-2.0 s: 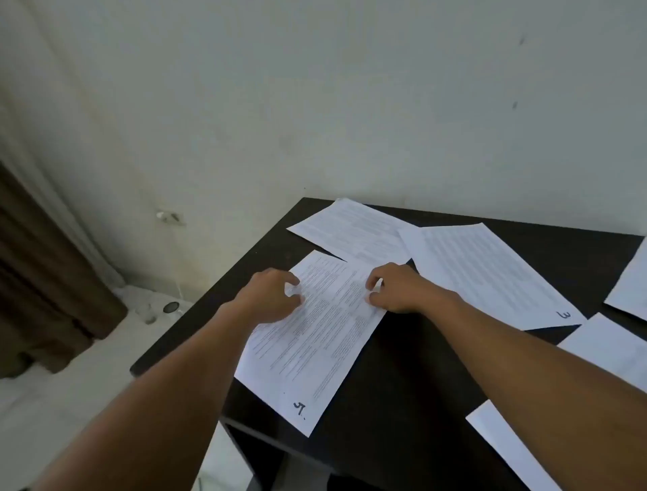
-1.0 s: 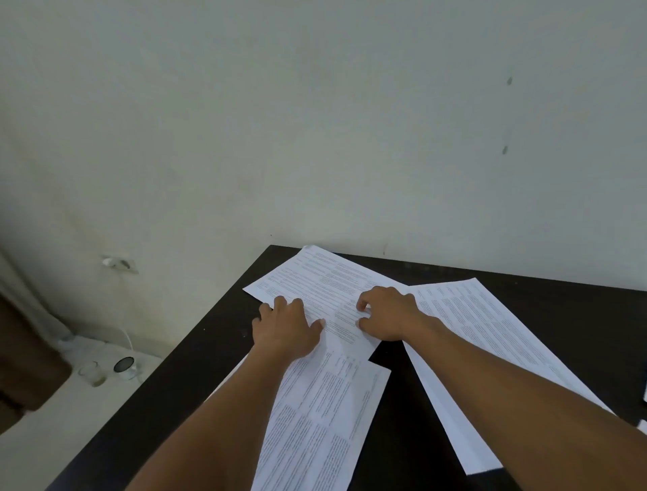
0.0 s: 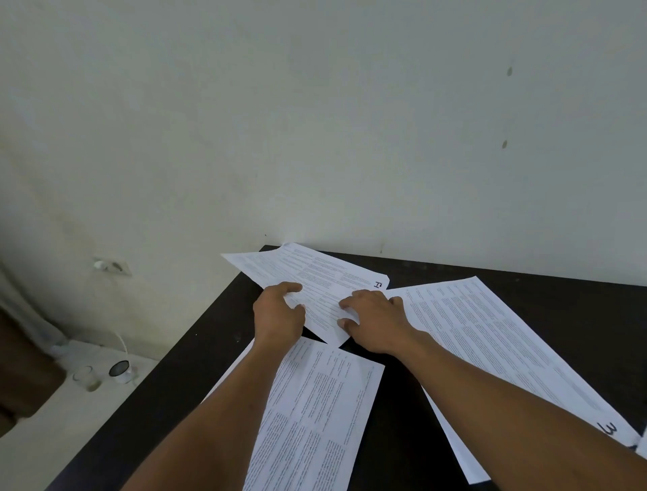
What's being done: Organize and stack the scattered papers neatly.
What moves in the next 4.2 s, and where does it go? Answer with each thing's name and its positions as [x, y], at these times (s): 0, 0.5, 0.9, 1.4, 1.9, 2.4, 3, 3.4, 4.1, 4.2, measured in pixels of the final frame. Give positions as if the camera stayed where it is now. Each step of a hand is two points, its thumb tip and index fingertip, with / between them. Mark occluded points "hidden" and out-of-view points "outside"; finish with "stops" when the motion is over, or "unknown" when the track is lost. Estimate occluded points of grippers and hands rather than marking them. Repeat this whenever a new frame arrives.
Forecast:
white printed sheet marked 1: [309, 284] [302, 277] [304, 278] [384, 236] [609, 251] outside outside outside outside outside
left hand: [299, 305]/[296, 284] [291, 290]/[282, 264] [280, 288]/[281, 265] [343, 264]/[351, 239] [563, 292]/[571, 255] outside outside outside outside outside
right hand: [340, 316]/[340, 298] [346, 300]/[348, 288] [357, 272]/[359, 274] [440, 280]/[434, 279] outside outside outside outside outside outside

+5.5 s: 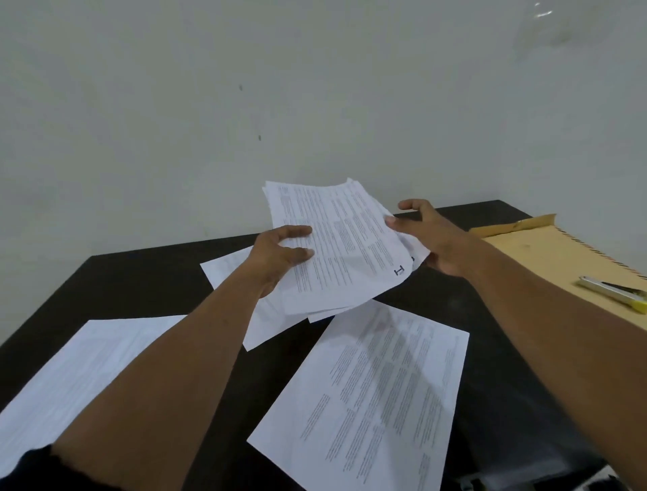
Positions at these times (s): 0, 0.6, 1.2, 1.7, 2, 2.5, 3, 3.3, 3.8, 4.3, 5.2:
white printed sheet marked 1: [334, 243] [214, 256] [259, 252] [283, 250] [310, 263] [308, 268] [365, 285] [366, 297] [349, 288] [345, 307] [351, 278]
white printed sheet marked 2: [412, 250] [197, 316] [233, 322] [249, 320] hidden hidden hidden hidden hidden hidden hidden
white printed sheet marked 3: [253, 304] [270, 307] [284, 206] hidden hidden hidden hidden hidden hidden hidden hidden
white printed sheet marked 4: [372, 395] [372, 395] [372, 395] [372, 395] [372, 395] [372, 395] [372, 395] [360, 402] [370, 379] [376, 378] [378, 376]
left hand: [314, 252]/[312, 234] [191, 279]/[190, 253] [229, 265]/[231, 250] [266, 264]/[265, 242] [281, 260]/[284, 249] [272, 269]/[271, 249] [324, 280]/[324, 257] [320, 295]/[320, 272] [308, 287]/[310, 269] [307, 300]/[311, 282] [321, 282]/[318, 257]
right hand: [387, 223]/[395, 210] [303, 300]/[311, 284] [304, 236]/[300, 238] [341, 215]/[336, 218] [347, 255]/[337, 249] [344, 258]/[335, 254] [449, 266]/[453, 277] [431, 390]/[436, 361] [406, 343]/[425, 314] [415, 330]/[433, 308] [413, 245]/[406, 231]

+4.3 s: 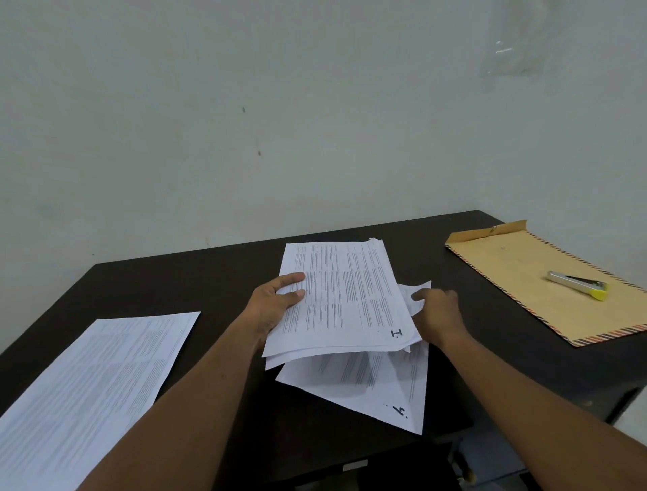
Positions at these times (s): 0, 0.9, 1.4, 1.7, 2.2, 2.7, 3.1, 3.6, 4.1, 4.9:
white printed sheet marked 1: [339, 298] [343, 271] [243, 257] [104, 298] [85, 343] [159, 343] [198, 301] [273, 205] [306, 228] [306, 227]
white printed sheet marked 4: [369, 370] [370, 364] [284, 358] [206, 355] [178, 406] [228, 422] [256, 376] [304, 306] hidden hidden
white printed sheet marked 5: [91, 395] [91, 395] [91, 395] [91, 395] [191, 377] [250, 361] [281, 318] hidden hidden hidden
left hand: [304, 291]/[307, 276] [317, 274]/[313, 253] [212, 267]/[217, 250] [59, 321]/[62, 298] [33, 368]/[41, 343] [124, 349]/[128, 331] [179, 308]/[175, 289] [247, 214]/[248, 197] [281, 248]/[283, 232] [275, 264]/[278, 250]
right hand: [402, 319]/[418, 300] [397, 240]/[391, 228] [285, 243]/[272, 232] [211, 261]/[206, 259] [208, 359]/[209, 340] [237, 316]/[226, 306] [264, 276]/[255, 260] [323, 206]/[312, 204] [347, 244]/[330, 243] [347, 252]/[335, 251]

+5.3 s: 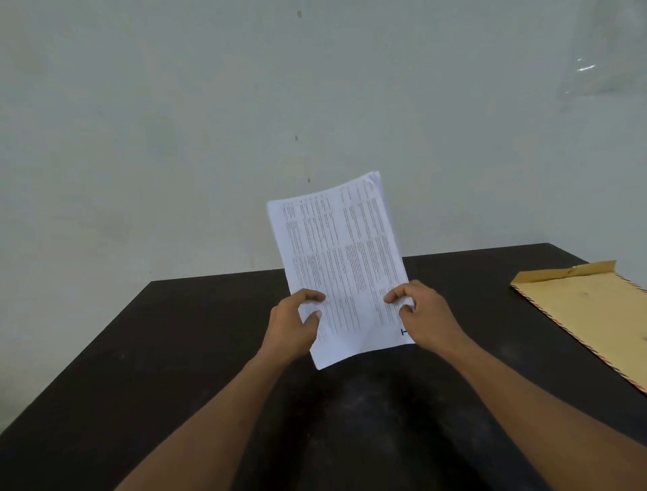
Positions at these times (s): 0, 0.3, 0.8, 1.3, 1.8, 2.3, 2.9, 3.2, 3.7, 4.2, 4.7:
white printed sheet marked 1: [344, 269] [356, 274] [334, 267] [346, 293] [347, 252] [349, 286] [355, 279] [353, 278] [356, 294] [359, 302] [335, 366]
left hand: [319, 310]/[322, 298] [316, 336]/[323, 324] [300, 297]/[287, 281] [288, 292]/[285, 292] [298, 287]/[293, 280] [307, 277]/[306, 265] [321, 286]/[329, 273] [320, 295]/[326, 276] [328, 297]/[320, 278] [315, 313]/[313, 301] [297, 370]/[288, 361]
right hand: [400, 305]/[389, 302] [401, 344]/[391, 345] [428, 273]/[403, 268] [431, 282]/[410, 284] [421, 297]/[412, 291] [396, 303]/[385, 291] [401, 286]/[385, 283] [391, 300]/[378, 291] [398, 289]/[387, 279] [397, 304]/[385, 299] [373, 366]/[369, 351]

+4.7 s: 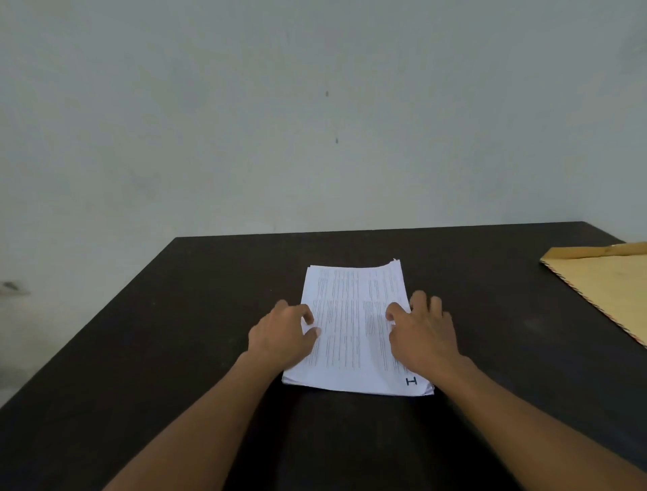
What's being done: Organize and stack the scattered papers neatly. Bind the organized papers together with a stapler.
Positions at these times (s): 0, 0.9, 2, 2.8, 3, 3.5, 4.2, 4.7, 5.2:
white printed sheet marked 1: [355, 326] [344, 319] [344, 319] [344, 319] [344, 319] [354, 330] [363, 345] [370, 220] [367, 251]
yellow envelope with striped border: [610, 283] [610, 283] [522, 319] [520, 321] [530, 320] stops
yellow and silver stapler: hidden outside [576, 335] [553, 326] [556, 327] [564, 332] stops
left hand: [320, 325]/[311, 316] outside [488, 357]/[478, 348] [489, 355]/[481, 344] [444, 306]/[431, 299] [320, 303]/[310, 311] [325, 319]/[332, 313] [338, 217]/[342, 203] [336, 259]/[337, 245]
right hand: [395, 327]/[391, 313] outside [544, 394]/[558, 373] [531, 372]/[538, 356] [482, 321]/[488, 318] [386, 316]/[393, 320] [392, 314]/[390, 315] [413, 220]/[403, 218] [397, 267]/[395, 270]

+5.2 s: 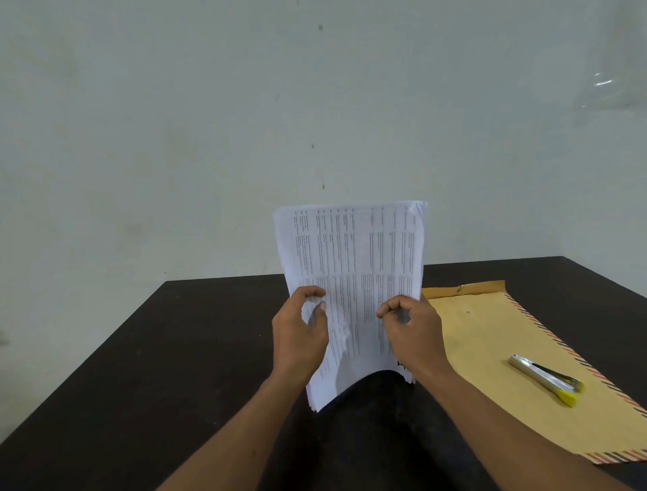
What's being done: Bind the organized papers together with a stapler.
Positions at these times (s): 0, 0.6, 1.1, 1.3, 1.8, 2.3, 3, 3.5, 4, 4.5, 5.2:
white printed sheet marked 1: [354, 296] [378, 365] [380, 379] [385, 388] [388, 392] [395, 397] [395, 399] [399, 397] [399, 399] [397, 406] [409, 405]
yellow and silver stapler: [547, 379] [547, 379] [547, 379] [547, 379] [547, 379] [547, 379] [547, 379] [547, 379] [547, 379] [547, 379] [481, 281]
left hand: [323, 306]/[323, 292] [344, 310]/[349, 309] [347, 298]/[352, 295] [352, 307]/[359, 305] [365, 312]/[370, 309] [351, 312]/[353, 303] [347, 304]/[341, 278] [345, 300]/[342, 275] [346, 305]/[347, 293] [354, 317]/[352, 302] [363, 319]/[362, 304]
right hand: [383, 312]/[381, 315] [388, 257]/[381, 250] [377, 273]/[361, 276] [372, 285]/[360, 277] [371, 285]/[361, 279] [374, 280]/[358, 274] [371, 282]/[357, 277] [370, 280]/[356, 275] [368, 283]/[360, 279] [399, 288]/[397, 282] [477, 272]/[474, 279]

